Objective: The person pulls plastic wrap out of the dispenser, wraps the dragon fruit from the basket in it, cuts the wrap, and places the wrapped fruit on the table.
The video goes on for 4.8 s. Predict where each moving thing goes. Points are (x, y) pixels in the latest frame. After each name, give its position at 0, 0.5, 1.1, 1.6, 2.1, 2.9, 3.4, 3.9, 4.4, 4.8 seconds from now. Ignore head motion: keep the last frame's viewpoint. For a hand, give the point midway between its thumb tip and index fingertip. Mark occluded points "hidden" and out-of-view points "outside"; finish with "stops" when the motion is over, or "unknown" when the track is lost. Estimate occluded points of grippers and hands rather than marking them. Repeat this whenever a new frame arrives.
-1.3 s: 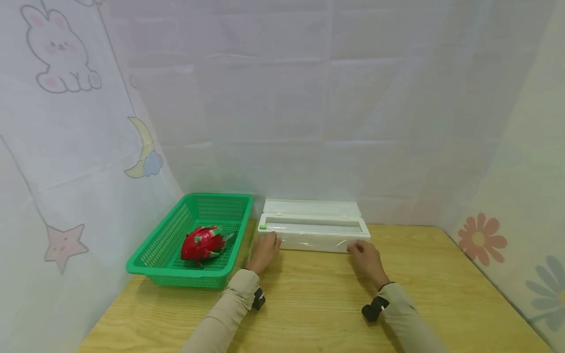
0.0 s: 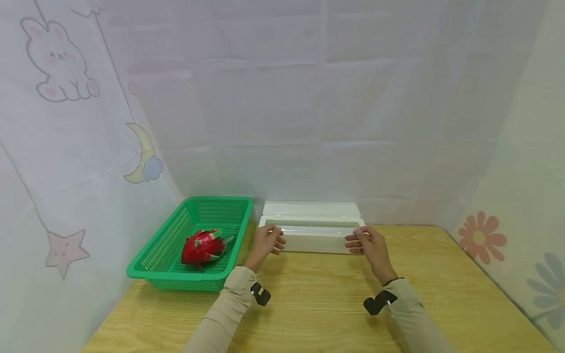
left hand: (288, 232) (289, 231) (287, 229) (286, 228) (286, 228) (285, 223) (286, 219) (284, 215) stops
right hand: (361, 232) (361, 231) (364, 230) (366, 228) (369, 228) (372, 225) (374, 220) (375, 217) (377, 215) (380, 214)

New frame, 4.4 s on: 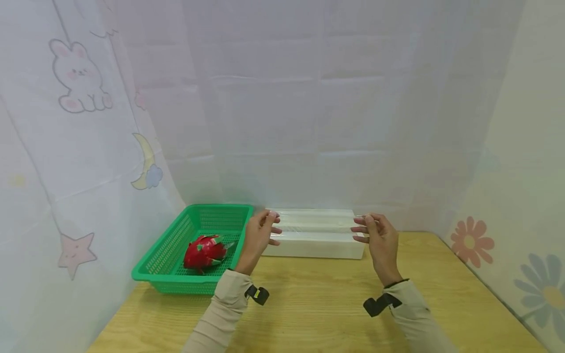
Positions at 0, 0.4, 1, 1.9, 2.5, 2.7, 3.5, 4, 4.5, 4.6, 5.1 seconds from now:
clear plastic wrap sheet: (315, 227) (317, 225) (317, 226) (318, 246) (314, 268) (313, 271) stops
left hand: (283, 216) (282, 214) (282, 214) (282, 254) (274, 294) (272, 304) (270, 314) (268, 311) (287, 289) (289, 283) (287, 264)
right hand: (371, 218) (373, 217) (376, 217) (376, 254) (365, 301) (367, 316) (369, 326) (370, 322) (362, 283) (360, 277) (348, 264)

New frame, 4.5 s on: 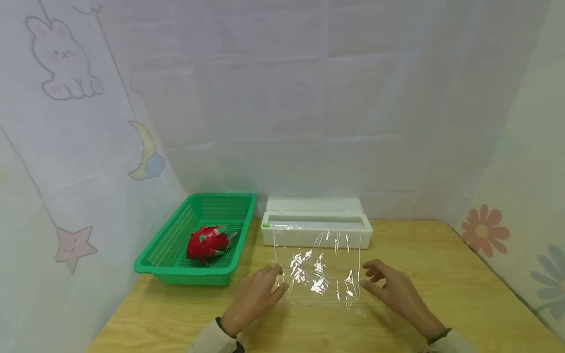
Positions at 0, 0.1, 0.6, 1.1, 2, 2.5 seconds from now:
left hand: (290, 282) (293, 276) (291, 257) (282, 244) (271, 234) (263, 229)
right hand: (369, 277) (366, 270) (354, 256) (345, 245) (330, 234) (318, 230)

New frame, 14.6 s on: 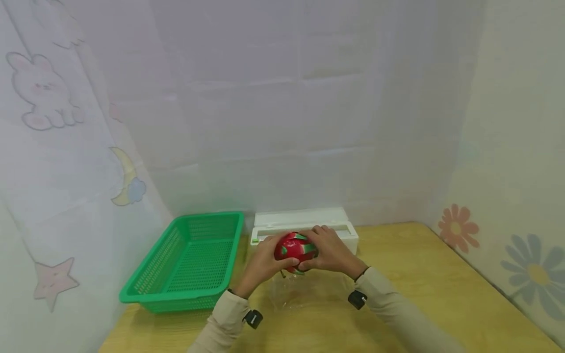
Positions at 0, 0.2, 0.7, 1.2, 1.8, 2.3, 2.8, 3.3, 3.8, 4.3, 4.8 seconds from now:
red dragon fruit: (296, 252) (301, 254) (305, 262) (298, 267) (299, 268) (300, 272) (301, 268) stops
left hand: (301, 246) (306, 249) (312, 256) (304, 258) (304, 259) (305, 266) (307, 261) (293, 258) (285, 309) (279, 302) (281, 288)
right hand: (304, 252) (310, 255) (314, 261) (306, 265) (307, 265) (315, 271) (317, 266) (333, 256) (346, 295) (349, 291) (345, 281)

